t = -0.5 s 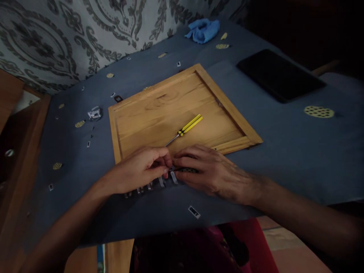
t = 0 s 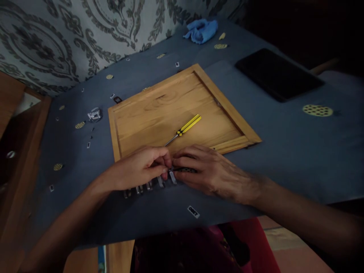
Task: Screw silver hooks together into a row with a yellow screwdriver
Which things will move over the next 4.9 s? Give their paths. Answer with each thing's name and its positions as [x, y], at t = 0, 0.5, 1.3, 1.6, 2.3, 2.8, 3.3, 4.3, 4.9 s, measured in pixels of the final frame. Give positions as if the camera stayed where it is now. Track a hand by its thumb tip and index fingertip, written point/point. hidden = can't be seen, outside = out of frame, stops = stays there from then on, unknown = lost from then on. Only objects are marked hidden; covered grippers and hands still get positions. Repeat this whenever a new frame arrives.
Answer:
left hand: [168, 170]/[170, 171] [170, 168]/[170, 161] [173, 171]/[175, 158] [173, 171]/[175, 154] [163, 162]/[158, 151] [175, 187]/[164, 153] [172, 182]/[162, 152] [171, 182]/[162, 160] [172, 181]/[163, 161]
right hand: [177, 176]/[173, 176] [177, 175]/[174, 176] [178, 177]/[173, 177] [177, 177]/[173, 178] [177, 177]/[173, 177] [177, 180]/[174, 180] [175, 179]/[174, 179] [177, 165]/[171, 162] [171, 174]/[164, 171]

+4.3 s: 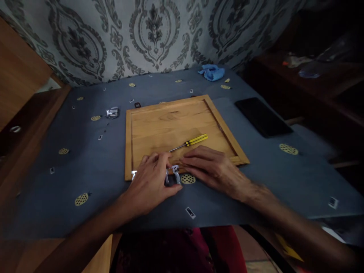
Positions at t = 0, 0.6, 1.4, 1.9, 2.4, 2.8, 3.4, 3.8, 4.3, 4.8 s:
yellow and black screwdriver: [189, 143] [189, 143] [189, 143] [189, 143] [189, 143] [189, 143] [195, 142] [224, 147] [208, 152] [205, 156]
right hand: [187, 167]/[181, 165] [180, 174]/[173, 172] [179, 174]/[175, 172] [181, 174]/[173, 172] [178, 174]/[174, 174] [193, 158]/[186, 153] [204, 144]/[204, 138] [244, 131]/[234, 137] [222, 138]/[213, 144] [217, 146]/[211, 150]

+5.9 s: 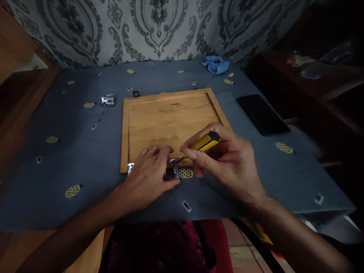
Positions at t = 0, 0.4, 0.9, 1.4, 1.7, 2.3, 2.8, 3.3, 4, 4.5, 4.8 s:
yellow and black screwdriver: [196, 148] [190, 151] [189, 151] [199, 149] [196, 150] [189, 151] [189, 150] [190, 151] [198, 150] [197, 155] [195, 157]
right hand: [181, 152]/[195, 152] [175, 158]/[186, 155] [176, 161]/[184, 155] [187, 148]/[194, 148] [182, 151]/[190, 151] [176, 161]/[185, 150] [174, 160]/[182, 147] [175, 161]/[180, 152] [187, 152]/[188, 147] [185, 161]/[187, 152] [181, 167]/[190, 161]

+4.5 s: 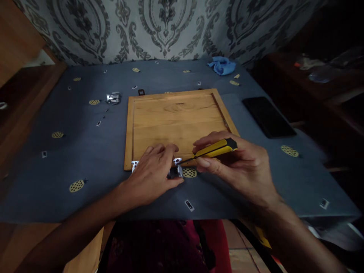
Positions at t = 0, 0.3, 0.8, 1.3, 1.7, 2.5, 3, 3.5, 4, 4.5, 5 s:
yellow and black screwdriver: [206, 153] [204, 155] [200, 159] [209, 153] [206, 154] [196, 151] [216, 152] [207, 152] [202, 152] [207, 151] [203, 157]
right hand: [193, 159]/[194, 150] [188, 165]/[197, 159] [184, 169]/[194, 162] [191, 156]/[205, 157] [188, 159]/[201, 159] [187, 159]/[193, 165] [190, 156]/[207, 160] [187, 154]/[200, 159] [193, 162]/[187, 154] [193, 158]/[195, 156] [184, 166]/[192, 160]

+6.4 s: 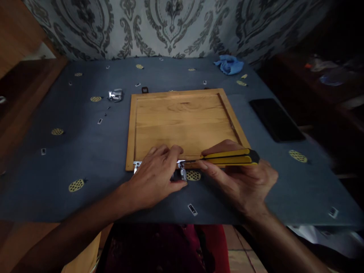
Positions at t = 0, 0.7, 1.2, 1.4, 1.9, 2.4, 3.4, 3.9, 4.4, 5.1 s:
yellow and black screwdriver: [217, 159] [215, 160] [215, 154] [217, 151] [221, 146] [212, 150] [206, 148] [214, 149] [213, 148] [224, 150]
right hand: [195, 158]/[202, 164] [195, 166]/[194, 158] [190, 156]/[197, 154] [202, 156]/[199, 147] [210, 144]/[208, 144] [200, 148]/[201, 149] [189, 157]/[197, 149] [196, 161]/[202, 153] [205, 158]/[200, 154] [206, 159]/[213, 157]

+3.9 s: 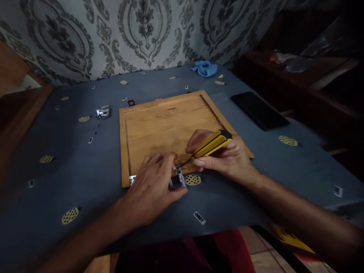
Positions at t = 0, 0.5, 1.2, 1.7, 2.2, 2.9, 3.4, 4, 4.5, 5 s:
yellow and black screwdriver: [203, 151] [201, 150] [211, 151] [207, 153] [205, 163] [208, 149] [204, 157] [202, 159] [208, 149] [202, 153]
right hand: [188, 167]/[193, 157] [195, 162]/[191, 158] [195, 163]/[202, 159] [194, 165]/[199, 161] [191, 176]/[196, 170] [190, 159]/[203, 161] [187, 168]/[195, 163] [186, 174]/[194, 167] [189, 158]/[200, 163] [186, 167]/[194, 163]

